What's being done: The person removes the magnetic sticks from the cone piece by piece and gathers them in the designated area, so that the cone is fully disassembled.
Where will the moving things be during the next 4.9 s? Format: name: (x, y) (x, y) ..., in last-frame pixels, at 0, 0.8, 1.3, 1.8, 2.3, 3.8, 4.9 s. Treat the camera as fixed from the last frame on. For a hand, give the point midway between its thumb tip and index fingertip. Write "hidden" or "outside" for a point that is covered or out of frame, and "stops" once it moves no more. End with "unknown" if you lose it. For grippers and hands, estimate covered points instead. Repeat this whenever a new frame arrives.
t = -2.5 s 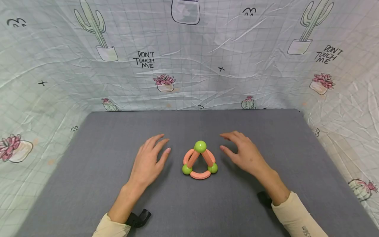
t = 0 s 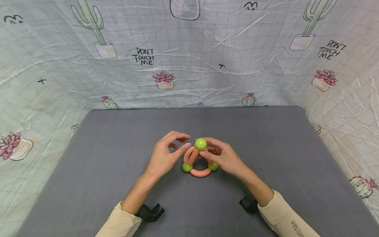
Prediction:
green magnetic ball: (200, 144) (201, 144) (200, 143) (199, 140) (194, 138) (175, 136) (162, 136)
left hand: (190, 142) (200, 145) (200, 144) (199, 141) (194, 139) (174, 136) (162, 136)

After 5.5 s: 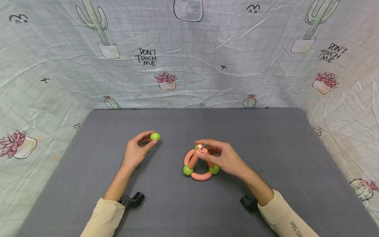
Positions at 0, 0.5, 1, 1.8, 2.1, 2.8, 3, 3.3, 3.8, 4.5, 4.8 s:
green magnetic ball: (155, 137) (151, 136) (144, 135) stops
left hand: (154, 136) (149, 136) (142, 135) (139, 136) (139, 136) (149, 138) (159, 142) (171, 149) (180, 156) (190, 161) (192, 162)

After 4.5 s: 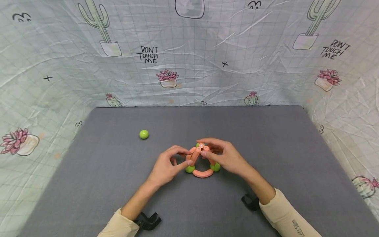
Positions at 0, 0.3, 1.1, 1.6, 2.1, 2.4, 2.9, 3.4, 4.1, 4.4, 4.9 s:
straight orange magnetic stick: (195, 157) (195, 156) (193, 156) (187, 156) (181, 157) (178, 159) (173, 163) (171, 167) stops
left hand: (191, 159) (193, 159) (192, 160) (188, 160) (183, 160) (180, 161) (174, 165) (172, 169) (172, 170) (172, 170) (175, 168)

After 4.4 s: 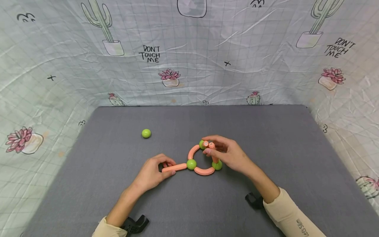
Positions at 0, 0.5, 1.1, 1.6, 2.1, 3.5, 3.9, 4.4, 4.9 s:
straight orange magnetic stick: (175, 168) (176, 168) (165, 170) stops
straight orange magnetic stick: (214, 154) (214, 155) (215, 154) (216, 154) (216, 153) (217, 154) (218, 153) (220, 153) (221, 152)
straight orange magnetic stick: (206, 144) (206, 145) (205, 145) (205, 145) (205, 145) (205, 148) (205, 150) (205, 152) (205, 156)
left hand: (174, 170) (177, 167) (183, 156) (192, 149) (197, 146) (204, 148) (203, 151) (203, 156) (203, 160)
right hand: (204, 146) (205, 146) (206, 147) (207, 146) (207, 147) (209, 150) (212, 149) (216, 150) (218, 150)

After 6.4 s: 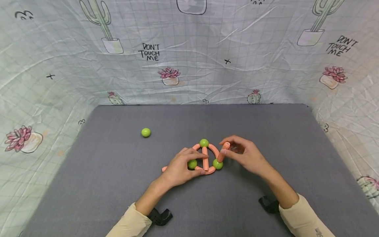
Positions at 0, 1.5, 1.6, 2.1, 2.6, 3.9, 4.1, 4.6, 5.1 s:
straight orange magnetic stick: (223, 152) (235, 160) (236, 161) (237, 165) stops
right hand: (221, 149) (239, 160) (240, 161) (241, 166) (242, 167) (241, 160) (238, 158) (230, 154) (220, 148)

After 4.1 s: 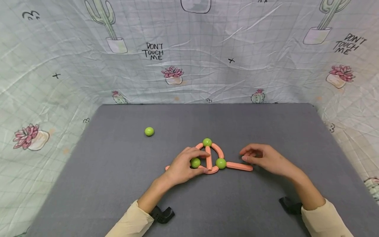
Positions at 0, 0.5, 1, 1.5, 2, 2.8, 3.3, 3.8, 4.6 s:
right hand: (241, 158) (234, 154) (223, 148) (217, 147) (213, 144) (206, 145) stops

